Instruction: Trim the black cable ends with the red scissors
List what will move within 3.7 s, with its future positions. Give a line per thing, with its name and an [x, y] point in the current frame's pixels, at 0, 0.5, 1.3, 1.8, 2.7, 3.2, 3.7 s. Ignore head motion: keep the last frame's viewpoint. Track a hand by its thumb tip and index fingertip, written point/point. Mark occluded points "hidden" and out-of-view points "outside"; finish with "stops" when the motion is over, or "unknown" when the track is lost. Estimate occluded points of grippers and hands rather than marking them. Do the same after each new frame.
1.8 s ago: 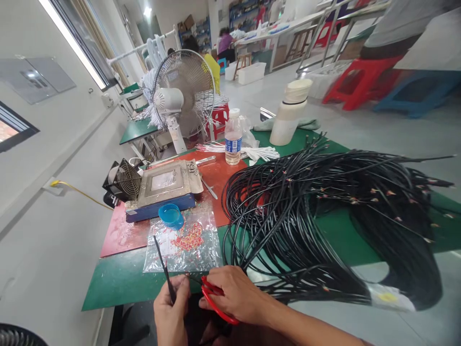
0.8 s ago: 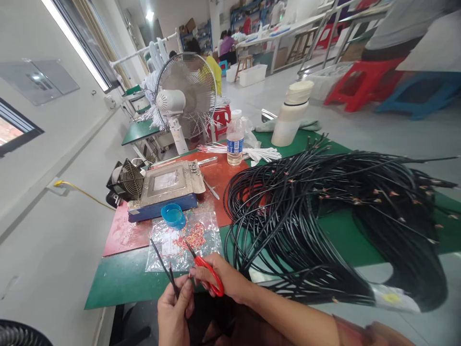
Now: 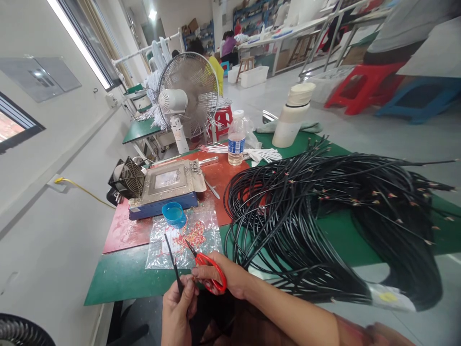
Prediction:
red scissors: [207, 268] [207, 271] [205, 275] [205, 276] [192, 305] [189, 248] [187, 209]
black cable piece: [174, 262] [176, 267] [168, 263] [167, 261] [160, 271] [147, 270] [135, 268]
black cable: [189, 280] [195, 288] [176, 273] [176, 273] [179, 301] [189, 270] [197, 243]
left hand: [192, 280]/[196, 285] [195, 284]/[199, 285] [187, 278]/[192, 286] [186, 277]/[192, 286] [177, 282]/[178, 274] unknown

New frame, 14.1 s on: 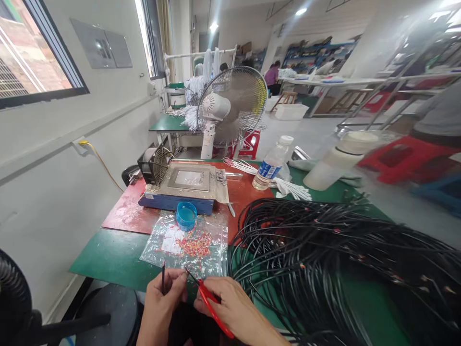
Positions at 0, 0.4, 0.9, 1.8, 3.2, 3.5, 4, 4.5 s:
red scissors: [210, 303] [210, 301] [216, 278] [209, 294] [209, 300] [210, 297] [208, 301] [209, 302]
black cable piece: [163, 282] [167, 276] [170, 277] hidden [173, 285] stops
black cable: [189, 275] [189, 273] [192, 272] [191, 284] [192, 291] stops
left hand: [187, 272]/[188, 280] [187, 271]/[187, 278] [188, 277]/[190, 275] [192, 286]/[195, 293] [192, 286]/[197, 298] [193, 285]/[198, 293] [192, 285]/[195, 291] [192, 286]/[195, 288]
right hand: [195, 300]/[209, 311] [196, 293]/[215, 306] [198, 271]/[205, 293] [191, 282]/[196, 301] [199, 279]/[197, 308] [200, 275]/[197, 303] [197, 281]/[195, 310] [198, 281]/[196, 308]

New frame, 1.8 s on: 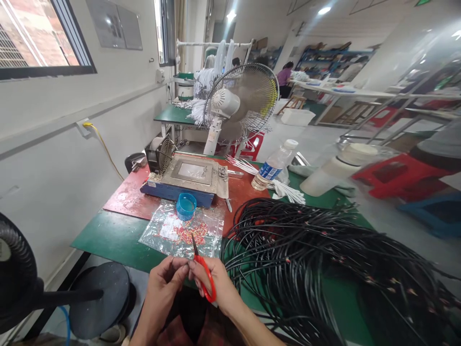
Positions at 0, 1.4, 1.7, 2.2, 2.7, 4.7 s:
red scissors: [204, 274] [204, 279] [205, 277] [203, 279] [204, 280] [191, 296]
black cable piece: hidden [171, 264] [173, 264] [171, 263] [172, 264] [163, 260]
black cable: [189, 264] [189, 271] [191, 268] [189, 269] [189, 268] [178, 271]
left hand: [190, 266]/[191, 272] [189, 266]/[192, 277] [190, 265]/[193, 273] [189, 265]/[191, 271] [190, 266]/[192, 268] [177, 260]/[177, 261]
right hand: [189, 262]/[191, 279] [196, 260]/[192, 285] [198, 257]/[192, 281] [195, 262]/[190, 286] [195, 262]/[191, 285] [190, 291]/[178, 284]

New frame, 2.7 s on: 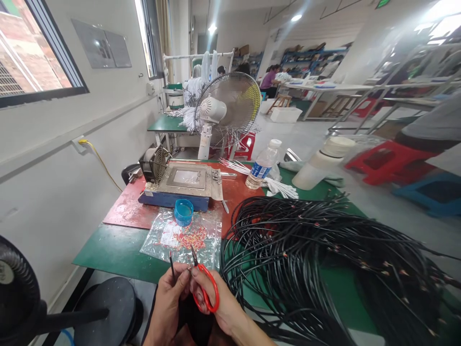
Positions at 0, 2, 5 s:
red scissors: [205, 284] [192, 300] [194, 171]
black cable piece: [173, 270] [164, 268] hidden
black cable: [189, 273] [179, 277] [201, 216]
left hand: [190, 271]/[192, 273] [178, 266]/[178, 267] unknown
right hand: [195, 266]/[193, 290] [191, 294]/[179, 289] [185, 167]/[188, 171]

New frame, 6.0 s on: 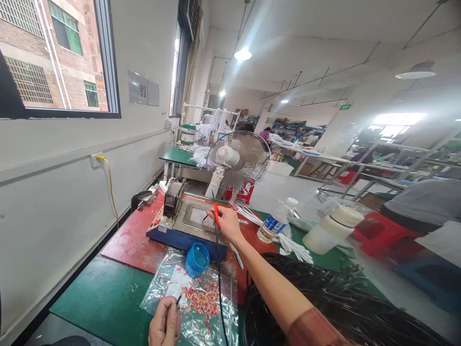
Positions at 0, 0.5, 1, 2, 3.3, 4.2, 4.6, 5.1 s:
red scissors: [217, 213] [229, 225] [234, 249] outside outside [280, 334] outside outside
black cable piece: [178, 301] [177, 299] [176, 301] [180, 326] [175, 333] [169, 338] [176, 341] [181, 341]
black cable: [219, 269] [224, 277] [224, 302] [206, 330] [199, 339] outside outside outside
left hand: [173, 304]/[178, 307] [174, 305]/[178, 305] [174, 305]/[177, 307] [203, 318]/[207, 339] [205, 327]/[205, 340] [203, 337]/[198, 332] [213, 343]/[205, 345] [214, 343]/outside
right hand: [208, 209]/[208, 212] [216, 219]/[214, 222] [218, 242]/[214, 241] outside/[204, 339] outside [260, 307]/[252, 318] outside outside

